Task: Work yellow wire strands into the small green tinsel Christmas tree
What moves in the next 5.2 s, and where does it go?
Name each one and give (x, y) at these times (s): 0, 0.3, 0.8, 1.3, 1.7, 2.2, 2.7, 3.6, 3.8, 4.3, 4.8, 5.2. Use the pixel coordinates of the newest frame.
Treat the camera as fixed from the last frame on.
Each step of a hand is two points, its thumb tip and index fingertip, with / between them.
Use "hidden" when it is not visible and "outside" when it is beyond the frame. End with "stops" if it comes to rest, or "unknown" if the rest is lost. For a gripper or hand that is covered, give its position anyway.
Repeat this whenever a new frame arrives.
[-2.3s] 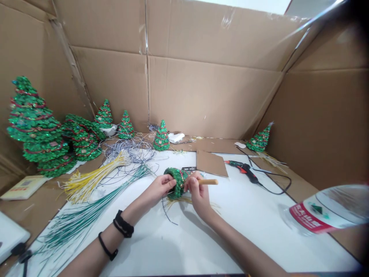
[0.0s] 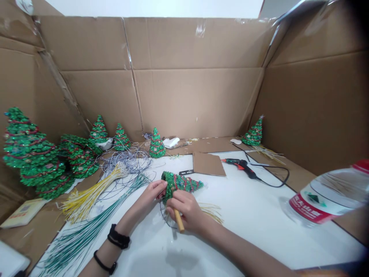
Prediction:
wooden-handled awl: (178, 216) (173, 219) (172, 220) (171, 216) (197, 201) (203, 198) (196, 208) (189, 216) (186, 217) (181, 224) (192, 231) (195, 229)
left hand: (169, 182)/(163, 193) (169, 182)/(162, 193) (169, 181)/(163, 192) (169, 182)/(164, 191) (170, 182)/(168, 188) (170, 183)/(168, 191) (170, 183)/(165, 192) (169, 182)/(164, 191) (169, 182)/(165, 191) (169, 181)/(165, 192) (166, 191)/(172, 187) (163, 192)/(164, 202)
right hand: (168, 208)/(169, 212) (166, 211)/(170, 213) (169, 211)/(170, 214) (170, 209)/(169, 211) (184, 188)/(181, 198) (189, 191)/(190, 200) (185, 197)/(185, 205) (182, 202)/(178, 207) (179, 203)/(175, 207) (177, 203)/(174, 207) (179, 212)/(172, 215) (182, 216)/(174, 217)

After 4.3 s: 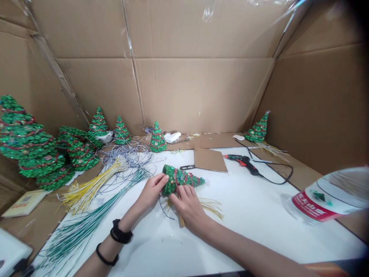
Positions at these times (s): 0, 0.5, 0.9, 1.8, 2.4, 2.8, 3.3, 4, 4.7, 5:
wooden-handled awl: (181, 218) (193, 225) (196, 224) (195, 206) (190, 212) (188, 211) (196, 209) (193, 207) stops
left hand: (170, 176)/(165, 186) (167, 186)/(173, 182) (164, 187)/(164, 196) (171, 176)/(170, 183) stops
right hand: (177, 198)/(174, 201) (180, 207)/(172, 210) (182, 211)/(174, 212) (185, 194)/(183, 201) (181, 198)/(178, 203) (178, 199)/(174, 200) (185, 197)/(183, 202) (183, 196)/(181, 201) stops

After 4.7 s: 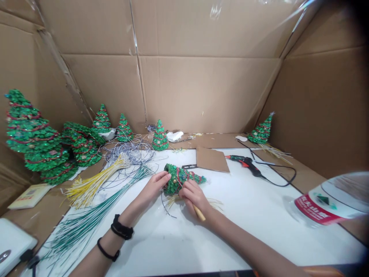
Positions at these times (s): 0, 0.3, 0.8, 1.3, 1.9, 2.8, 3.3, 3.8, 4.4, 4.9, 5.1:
wooden-handled awl: (195, 208) (193, 207) (194, 199) (195, 197) (196, 196) (194, 206) (178, 221) (178, 215) (179, 216) (197, 205) (198, 200)
left hand: (174, 176)/(171, 181) (175, 175)/(172, 181) (175, 176)/(169, 184) (173, 178)/(170, 188) (174, 177)/(170, 187) (156, 167)/(158, 166) (165, 177)/(167, 180) (164, 173)/(167, 173) (168, 183)/(175, 183) (183, 194)/(183, 198) (180, 191)/(180, 201)
right hand: (185, 195)/(182, 201) (184, 193)/(182, 200) (185, 185)/(177, 179) (184, 185)/(174, 180) (184, 185)/(174, 180) (188, 189)/(180, 178) (171, 208)/(169, 209) (170, 204)/(173, 206) (174, 199)/(176, 205) (187, 191)/(185, 193) (187, 188)/(186, 191)

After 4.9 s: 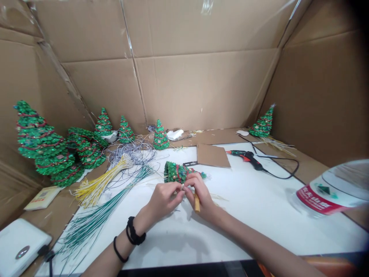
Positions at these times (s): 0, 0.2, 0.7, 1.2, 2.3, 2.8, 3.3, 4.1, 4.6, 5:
wooden-handled awl: (196, 200) (197, 195) (210, 179) (220, 172) (211, 166) (208, 172) (213, 172) (230, 171) (193, 191) (198, 189)
yellow wire strand: (183, 187) (182, 185) (186, 173) (201, 191) (193, 184) (186, 183) (190, 178) (187, 177) (182, 183) (182, 181)
left hand: (183, 191)/(183, 194) (180, 188)/(181, 198) (175, 183)/(178, 173) (197, 205)/(205, 206) (191, 186)/(194, 196) (190, 184)/(190, 188) (188, 183)/(186, 188) (182, 183)/(182, 187) (182, 183)/(183, 187) (178, 180)/(176, 190)
right hand: (186, 187)/(185, 189) (186, 185)/(186, 188) (196, 170)/(194, 172) (206, 172)/(208, 180) (195, 165)/(189, 165) (188, 178)/(182, 178) (199, 165)/(193, 165) (220, 159)/(223, 144) (186, 180)/(184, 183) (186, 178)/(185, 183)

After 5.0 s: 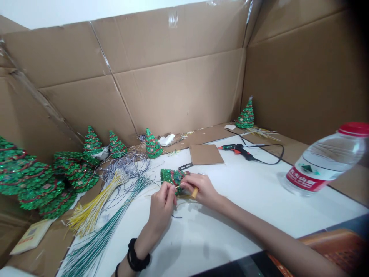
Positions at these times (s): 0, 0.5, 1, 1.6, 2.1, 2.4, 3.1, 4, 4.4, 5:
wooden-handled awl: (195, 192) (197, 199) (198, 177) (194, 180) (192, 184) (189, 189) (189, 190) (206, 194) (200, 192) (197, 178)
yellow wire strand: (178, 187) (177, 189) (186, 171) hidden hidden hidden hidden hidden hidden hidden
left hand: (174, 187)/(174, 198) (169, 188)/(171, 203) (167, 191)/(162, 195) (168, 182)/(171, 182) (175, 186)/(177, 180) (176, 185)/(177, 181) (176, 186)/(178, 181) (172, 183)/(174, 182) (172, 182)/(171, 177) (172, 184)/(169, 175)
right hand: (181, 184)/(182, 189) (184, 185)/(183, 188) (189, 169)/(188, 172) (186, 175)/(185, 178) (186, 178)/(185, 181) (184, 179)/(184, 183) (183, 179)/(184, 183) (193, 183)/(193, 191) (186, 183)/(189, 189) (183, 169)/(187, 183)

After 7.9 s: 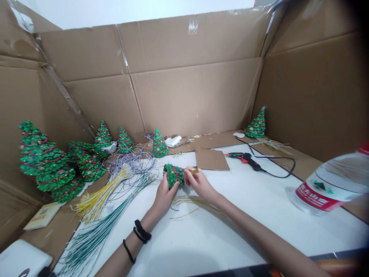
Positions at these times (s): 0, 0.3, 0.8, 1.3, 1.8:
wooden-handled awl: (194, 172) (192, 179) (204, 176) (202, 177) hidden
right hand: (184, 173)/(187, 184) (184, 176)/(186, 187) (193, 170)/(190, 181) (191, 172)/(187, 186) (186, 183)/(183, 187)

